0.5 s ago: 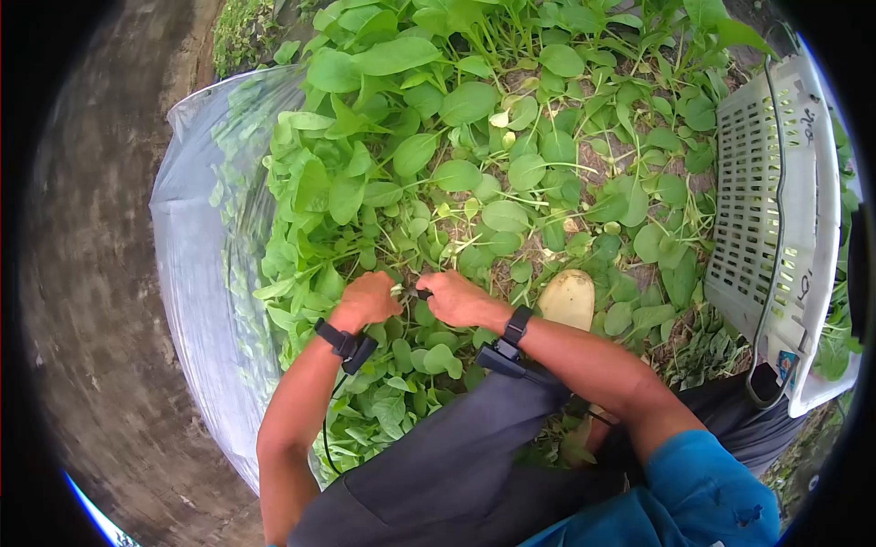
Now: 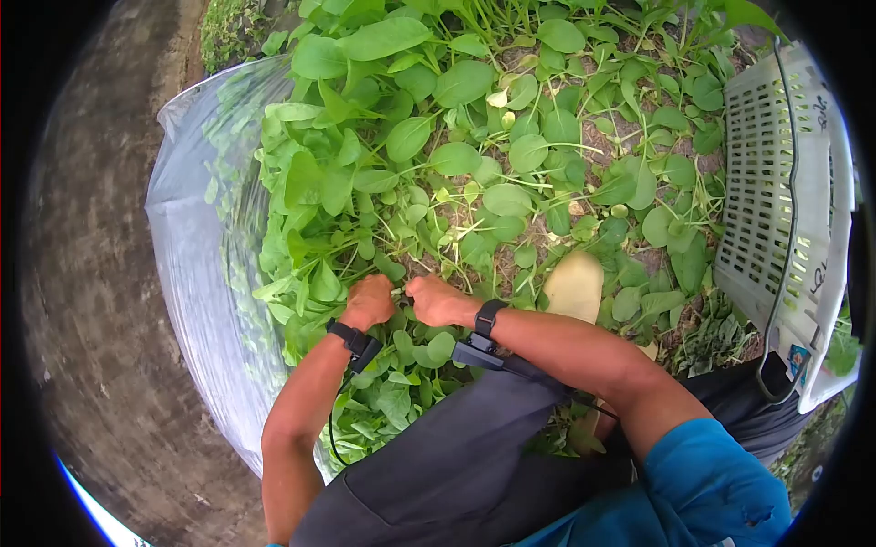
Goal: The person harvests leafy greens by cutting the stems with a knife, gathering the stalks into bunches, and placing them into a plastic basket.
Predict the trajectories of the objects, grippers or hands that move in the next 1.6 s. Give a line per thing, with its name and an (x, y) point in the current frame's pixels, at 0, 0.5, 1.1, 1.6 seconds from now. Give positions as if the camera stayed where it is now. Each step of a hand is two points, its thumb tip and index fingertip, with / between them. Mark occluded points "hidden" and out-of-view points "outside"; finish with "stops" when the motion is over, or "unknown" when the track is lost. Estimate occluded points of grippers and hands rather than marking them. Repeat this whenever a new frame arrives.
small knife with black handle: (408, 297) (428, 296) (495, 212) (515, 158)
bunch of leafy greens: (386, 317) (390, 323) (372, 327) (501, 56)
left hand: (387, 307)/(385, 297) (394, 313)/(385, 300) (421, 318)/(414, 316) (502, 39)/(509, 34)
right hand: (419, 306)/(418, 304) (443, 296)/(432, 288) (527, 222)/(511, 206) (534, 191)/(523, 166)

